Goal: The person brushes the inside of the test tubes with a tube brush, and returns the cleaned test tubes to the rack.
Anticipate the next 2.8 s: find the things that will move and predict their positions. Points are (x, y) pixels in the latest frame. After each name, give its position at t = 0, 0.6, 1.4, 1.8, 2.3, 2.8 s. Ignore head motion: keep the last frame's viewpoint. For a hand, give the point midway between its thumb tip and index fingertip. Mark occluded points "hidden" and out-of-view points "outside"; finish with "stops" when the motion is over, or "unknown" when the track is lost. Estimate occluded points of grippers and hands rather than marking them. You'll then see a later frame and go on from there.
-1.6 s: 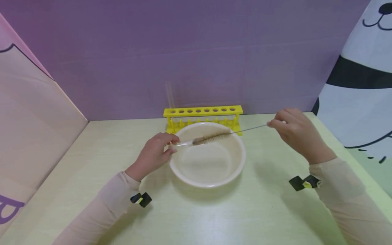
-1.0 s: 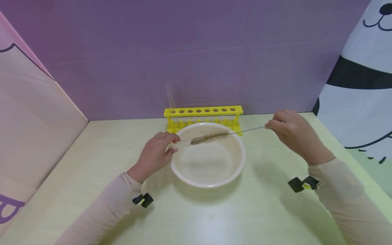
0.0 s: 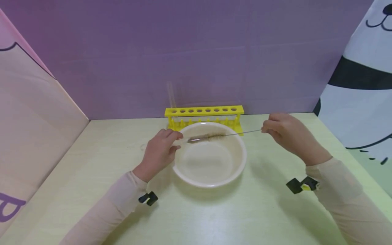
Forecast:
clear glass test tube: (175, 142) (175, 142) (179, 142) (181, 142) (183, 142) (186, 142)
wire tube brush with brown bristles: (228, 135) (224, 138) (220, 140) (218, 139) (214, 140) (211, 140)
left hand: (181, 142) (182, 142) (186, 143) (188, 142) (191, 142) (195, 141)
right hand: (264, 132) (260, 136) (257, 139) (255, 139) (252, 139) (249, 138)

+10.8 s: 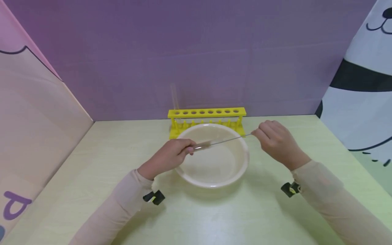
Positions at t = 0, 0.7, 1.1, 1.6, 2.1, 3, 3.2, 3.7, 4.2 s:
clear glass test tube: (186, 149) (185, 150) (184, 150) (182, 151) (178, 152) (169, 151) (168, 150) stops
wire tube brush with brown bristles: (216, 143) (223, 142) (226, 140) (230, 141) (235, 140) (243, 138) (247, 137) (249, 136) (246, 136)
left hand: (196, 150) (194, 151) (191, 151) (187, 152) (182, 154) (173, 153) stops
right hand: (258, 132) (264, 132) (267, 131) (271, 131) (278, 132) (289, 132) (293, 131) (296, 132) (292, 132)

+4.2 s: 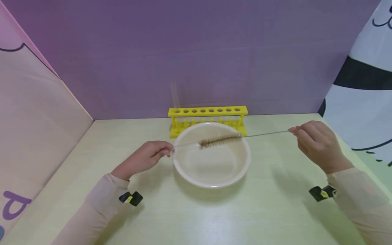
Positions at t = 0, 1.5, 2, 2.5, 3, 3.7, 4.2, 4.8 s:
wire tube brush with brown bristles: (247, 136) (242, 138) (236, 139) (232, 139) (229, 140) (226, 141) (222, 142) (218, 143)
left hand: (173, 151) (174, 154) (175, 153) (176, 151) (177, 149) (179, 148) stops
right hand: (296, 132) (287, 132) (281, 133) (275, 133) (270, 134) (269, 137) (264, 140) (261, 142)

